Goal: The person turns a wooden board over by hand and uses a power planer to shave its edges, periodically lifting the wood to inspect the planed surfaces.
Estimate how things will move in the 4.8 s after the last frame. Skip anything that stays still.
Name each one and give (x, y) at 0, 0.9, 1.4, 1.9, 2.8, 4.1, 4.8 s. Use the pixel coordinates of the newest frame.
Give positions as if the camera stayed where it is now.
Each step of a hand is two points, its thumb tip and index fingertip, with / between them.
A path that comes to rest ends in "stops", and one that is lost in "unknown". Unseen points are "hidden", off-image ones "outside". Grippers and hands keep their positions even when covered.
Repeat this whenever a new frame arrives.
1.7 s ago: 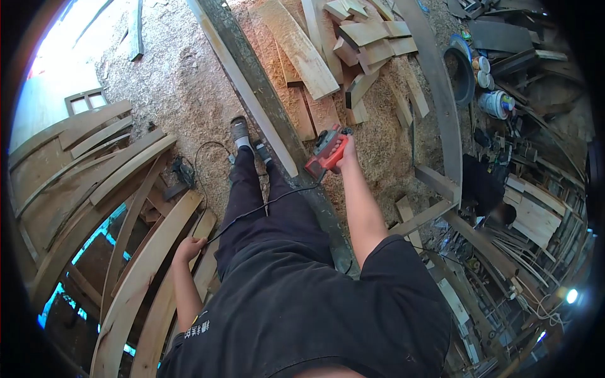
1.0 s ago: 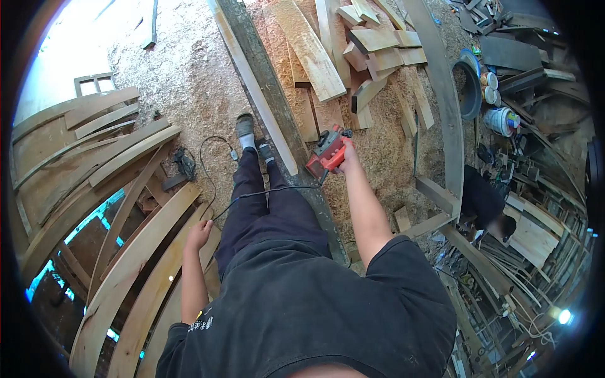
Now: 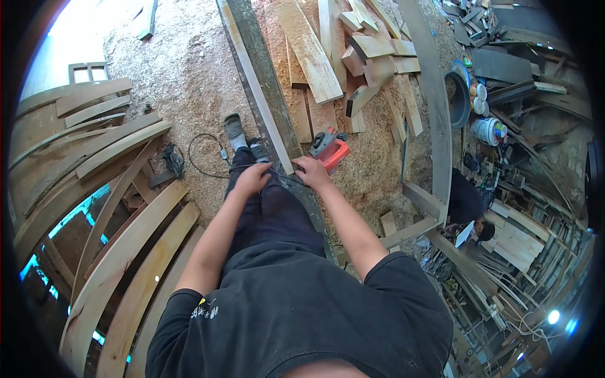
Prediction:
long light wooden board: (257, 93) (237, 65) (210, 38) outside outside outside outside
black power cord: (219, 176) (172, 190) (172, 190) hidden hidden hidden hidden
left hand: (269, 177)/(270, 164) (276, 195)/(269, 167) (210, 185)/(193, 144) (33, 130)/(53, 67) unknown
right hand: (297, 173)/(294, 160) (292, 190)/(289, 172) (233, 193)/(229, 156) (76, 118)/(80, 38) unknown

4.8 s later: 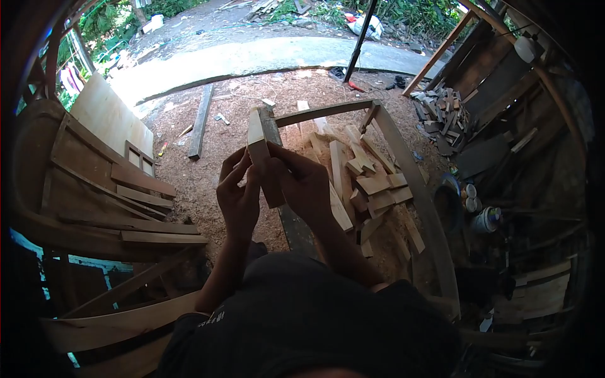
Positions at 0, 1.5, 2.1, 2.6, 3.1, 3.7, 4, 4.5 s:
long light wooden board: (259, 142) (239, 138) (256, 143) (249, 156) (262, 166) (269, 185) (267, 187) (262, 197)
left hand: (255, 166)/(252, 149) (233, 168)/(232, 151) (266, 176)/(262, 156) (261, 195)/(253, 173) (279, 213)/(277, 185) (260, 217)/(266, 200) (256, 218)/(262, 201) (250, 235)/(254, 214)
right hand: (272, 161)/(272, 144) (249, 164)/(251, 147) (284, 171)/(280, 156) (274, 188)/(266, 172) (312, 193)/(294, 191) (311, 214)/(303, 208) (303, 217)/(299, 209) (301, 229)/(298, 218)

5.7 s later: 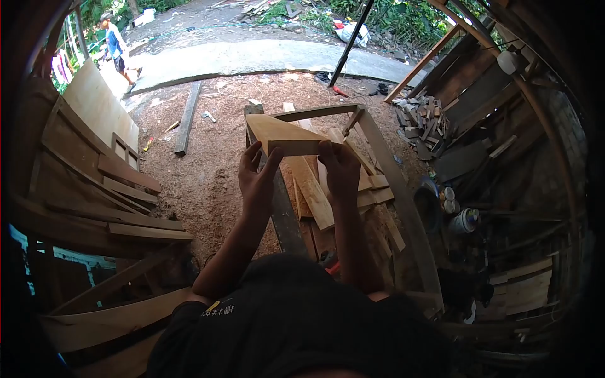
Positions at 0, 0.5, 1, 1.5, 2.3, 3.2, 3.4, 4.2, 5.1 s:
long light wooden board: (281, 133) (282, 134) (273, 137) (263, 135) (262, 140) (324, 196) (320, 208) (302, 217) (295, 197)
left hand: (275, 151)/(263, 143) (278, 152)/(264, 143) (252, 153)/(249, 148) (229, 156)/(232, 151) (230, 162)/(231, 155) (322, 248)/(308, 227) (318, 263)/(306, 246) (296, 275)/(290, 264) (297, 278)/(287, 265)
right hand: (323, 143)/(321, 144) (323, 147)/(322, 144) (309, 157)/(307, 146) (290, 157)/(291, 145) (291, 160)/(292, 147) (349, 235)/(347, 228) (342, 252)/(339, 244) (316, 270)/(312, 263) (337, 254)/(336, 258)

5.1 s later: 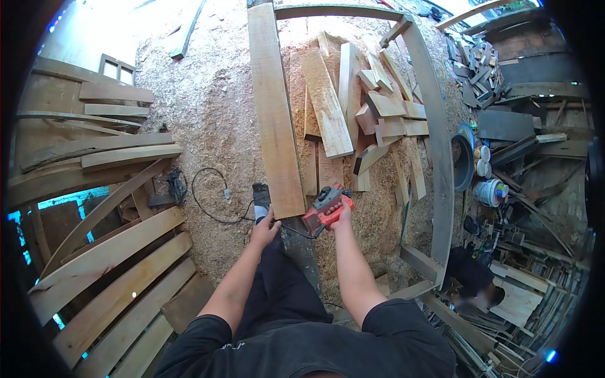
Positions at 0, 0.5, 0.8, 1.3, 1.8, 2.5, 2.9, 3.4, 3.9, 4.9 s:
red electric planer: (326, 209) (315, 206) (299, 231) (277, 265) (273, 291) outside outside (244, 316) (238, 268) (203, 151)
long light wooden board: (273, 113) (274, 112) (273, 113) (273, 116) (273, 131) (290, 104) stops
black power cord: (217, 220) (217, 220) (217, 220) (217, 220) (217, 220) (246, 282) (233, 277) (226, 277) (225, 276) (209, 240)
left hand: (279, 224)/(269, 203) (282, 227)/(269, 204) (282, 225)/(268, 204) (283, 219)/(271, 204) (278, 230)/(273, 217) (229, 292)/(223, 291) (207, 300)/(206, 303) (210, 308)/(210, 310) (204, 304)/(205, 306) (182, 264)/(182, 274)
right hand: (341, 198)/(338, 204) (338, 201)/(339, 205) (336, 219)/(337, 222) (322, 241)/(324, 239) (315, 256)/(317, 254) (303, 266)/(305, 260) (286, 262)/(289, 260) (286, 247)/(284, 259) (284, 239)/(279, 249) (270, 175)/(266, 189)

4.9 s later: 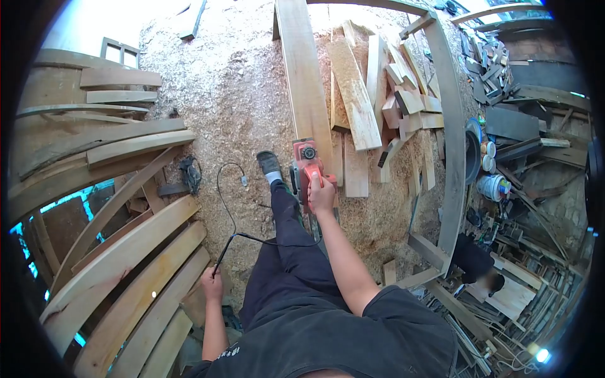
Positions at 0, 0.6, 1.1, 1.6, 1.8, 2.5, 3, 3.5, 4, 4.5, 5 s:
red electric planer: (308, 173) (298, 111) (289, 59) (284, 11) outside outside outside (325, 80) (347, 189) (342, 260) (339, 237)
black power cord: (236, 234) (220, 109) (208, 33) outside outside outside outside (147, 71) (181, 277) (270, 360) (290, 343)
left hand: (218, 266)/(217, 275) (191, 196)/(192, 203) (179, 133)/(178, 143) (180, 67)/(177, 76) (180, 54)/(175, 65) (171, 54)/(167, 64) (158, 57)/(148, 69) (140, 120)/(131, 139) (166, 232)/(158, 248) (230, 304)/(221, 315) (251, 290)/(239, 300)
right hand: (314, 173)/(309, 186) (304, 113)/(299, 126) (296, 59)/(291, 72) (290, 11)/(283, 22) outside/(282, 10) outside outside (339, 54)/(333, 70) (366, 167)/(357, 181) (358, 246)/(350, 257) (351, 233)/(343, 243)

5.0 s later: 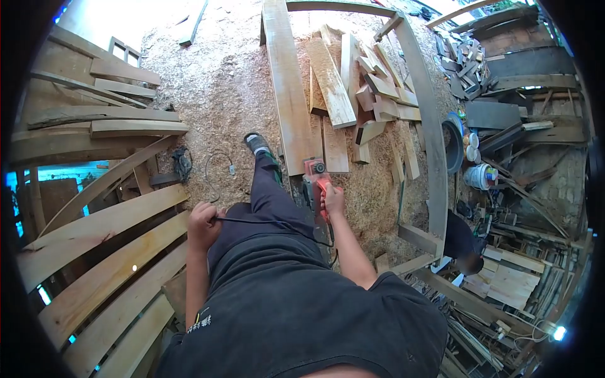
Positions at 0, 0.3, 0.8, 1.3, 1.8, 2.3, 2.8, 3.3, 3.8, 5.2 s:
red electric planer: (317, 187) (316, 168) (311, 130) (306, 96) (302, 69) (298, 49) (294, 31) (291, 15) (287, 4) (290, 14)
black power cord: (251, 222) (251, 193) (248, 145) (245, 96) (244, 61) (243, 44) (243, 21) (248, 2) outside outside
left hand: (224, 213)/(210, 223) (223, 185)/(210, 194) (217, 138)/(204, 146) (222, 88)/(210, 92) (219, 51)/(209, 55) (216, 37)/(209, 38) (220, 15)/(213, 14) outside outside outside
right hand: (328, 182)/(322, 194) (327, 166)/(321, 179) (322, 129)/(316, 141) (316, 97)/(311, 109) (310, 69)/(305, 79) (307, 49)/(302, 59) (302, 30)/(298, 39) (297, 13)/(293, 22) (293, 2)/(290, 10) (298, 4)/(293, 11)

